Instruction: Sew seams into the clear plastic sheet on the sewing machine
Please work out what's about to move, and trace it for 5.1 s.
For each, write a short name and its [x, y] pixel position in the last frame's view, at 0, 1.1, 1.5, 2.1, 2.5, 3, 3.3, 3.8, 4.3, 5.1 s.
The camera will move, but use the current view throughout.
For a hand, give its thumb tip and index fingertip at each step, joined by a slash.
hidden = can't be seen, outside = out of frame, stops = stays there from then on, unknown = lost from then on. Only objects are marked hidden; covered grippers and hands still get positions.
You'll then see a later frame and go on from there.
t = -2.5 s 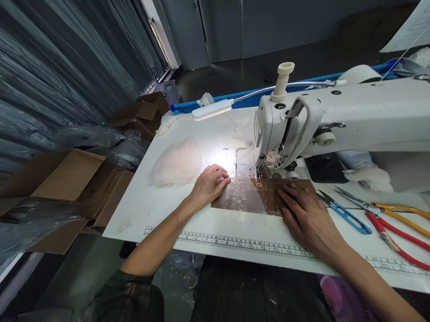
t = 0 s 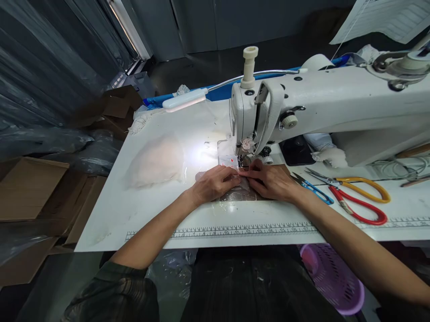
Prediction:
sheer translucent sheet piece: [235, 185] [237, 186] [237, 186] [236, 186] [234, 185] [235, 185] [236, 175] [234, 173] [235, 171] [235, 168]
left hand: [238, 182]/[239, 180] [236, 187]/[237, 188] [235, 185]/[237, 187] [236, 190]/[238, 188] [233, 176]/[233, 174] [238, 183]/[237, 174] [238, 175]/[239, 168] [236, 175]/[238, 164] [237, 176]/[238, 165] [235, 180]/[236, 181]
right hand: [249, 182]/[239, 174] [250, 184]/[238, 176] [250, 184]/[239, 177] [252, 191]/[239, 186] [252, 190]/[240, 186] [251, 190]/[239, 185] [250, 184]/[241, 178] stops

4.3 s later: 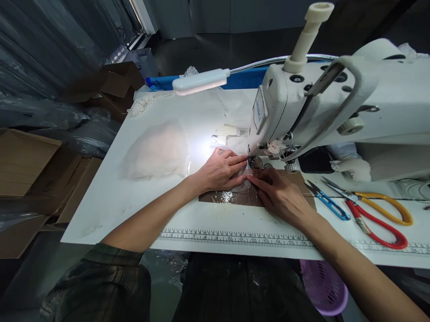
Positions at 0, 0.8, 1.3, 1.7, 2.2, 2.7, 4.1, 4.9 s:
sheer translucent sheet piece: [244, 172] [245, 169] [244, 170] [243, 171] [243, 168] [243, 164] [238, 149] [237, 123]
left hand: [246, 178]/[248, 165] [244, 182]/[245, 184] [242, 187]/[246, 189] [243, 193]/[244, 190] [242, 191]/[246, 183] [244, 188]/[247, 175] [246, 181]/[246, 164] [248, 111]/[244, 114]
right hand: [260, 189]/[249, 179] [261, 187]/[249, 177] [262, 187]/[249, 177] [262, 188]/[249, 177] [260, 183]/[250, 171] [259, 185]/[251, 172] [276, 180]/[273, 168] [274, 184]/[269, 168]

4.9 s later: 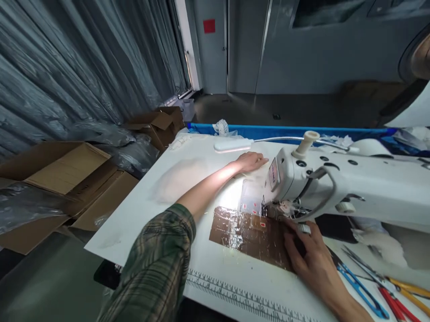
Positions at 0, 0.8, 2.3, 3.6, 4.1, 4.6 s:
sheer translucent sheet piece: hidden hidden [232, 232] [243, 233] [254, 233] [254, 237]
left hand: [266, 162]/[262, 163] [255, 199]/[246, 193] [237, 236]/[232, 234] [228, 215]/[231, 210] [258, 240]/[265, 241] [260, 227]/[262, 231]
right hand: [288, 239]/[284, 220] [287, 241]/[279, 228] [283, 249]/[277, 232] [267, 242]/[261, 228] [280, 227]/[274, 220] [267, 238]/[262, 231]

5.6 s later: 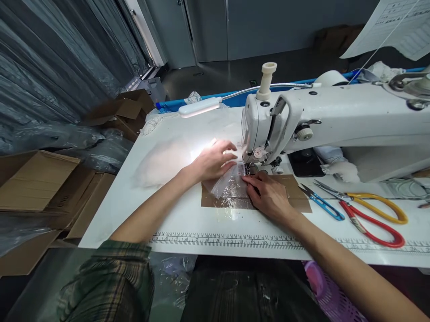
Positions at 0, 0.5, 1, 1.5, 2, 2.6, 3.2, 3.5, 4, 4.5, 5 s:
sheer translucent sheet piece: [230, 182] [238, 189] [239, 188] [241, 186] [244, 187] [241, 189] [239, 187] [239, 186] [241, 186] [242, 181] [241, 178]
left hand: [236, 169]/[237, 165] [240, 197]/[243, 192] [242, 197]/[239, 195] [242, 197]/[243, 192] [242, 194]/[244, 190] [241, 195]/[242, 192] [241, 206]/[239, 180] [241, 206]/[239, 181] [245, 190]/[241, 177] [245, 186]/[244, 175] [242, 182]/[246, 170]
right hand: [250, 186]/[242, 180] [252, 186]/[242, 181] [253, 186]/[244, 180] [254, 185]/[244, 175] [262, 193]/[248, 185] [259, 196]/[246, 191] [259, 197]/[245, 193] [259, 197]/[246, 192] [258, 196]/[246, 192] [258, 194]/[246, 188] [259, 192]/[246, 186]

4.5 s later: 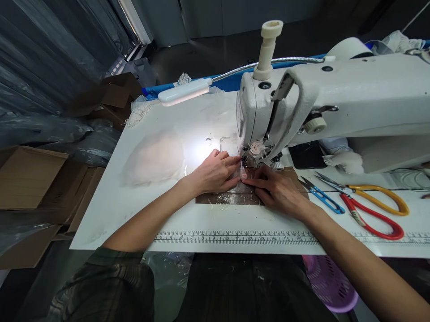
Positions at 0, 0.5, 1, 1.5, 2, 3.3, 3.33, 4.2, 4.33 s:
sheer translucent sheet piece: [239, 175] [235, 173] [235, 173] [235, 173] [235, 174] [237, 177] [237, 176] [235, 166] [234, 165]
left hand: [241, 180]/[240, 168] [238, 177]/[242, 163] [238, 178]/[242, 164] [239, 178]/[243, 164] [237, 180]/[240, 172] [237, 191]/[240, 190] [237, 192]/[240, 190] [235, 188]/[242, 181] [234, 186]/[242, 179]
right hand: [255, 189]/[242, 182] [256, 186]/[243, 181] [256, 187]/[243, 181] [256, 186]/[243, 181] [256, 187]/[243, 180] [256, 186]/[244, 177] [256, 186]/[244, 178] [254, 180]/[244, 170] [253, 181]/[244, 170]

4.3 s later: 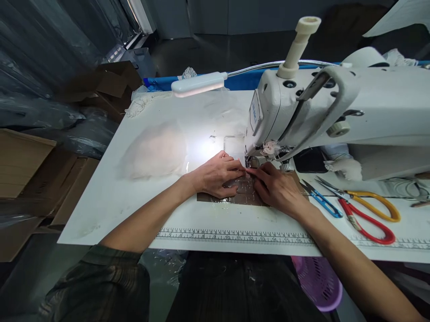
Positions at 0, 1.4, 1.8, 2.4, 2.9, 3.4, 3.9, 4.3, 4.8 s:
sheer translucent sheet piece: [241, 165] [238, 148] [238, 144] [234, 129] [231, 119] stops
sheer translucent sheet piece: hidden hidden hidden hidden hidden [153, 155] [222, 187] [222, 190] [234, 195]
left hand: [238, 186]/[245, 179] [241, 180]/[243, 167] [238, 172]/[246, 161] unknown
right hand: [256, 181]/[247, 170] [266, 172]/[266, 174] [273, 187]/[267, 178] [271, 194]/[263, 185] [270, 199]/[263, 186] [269, 198]/[264, 187] [269, 195]/[263, 185] [252, 198]/[242, 188] [274, 242]/[267, 239]

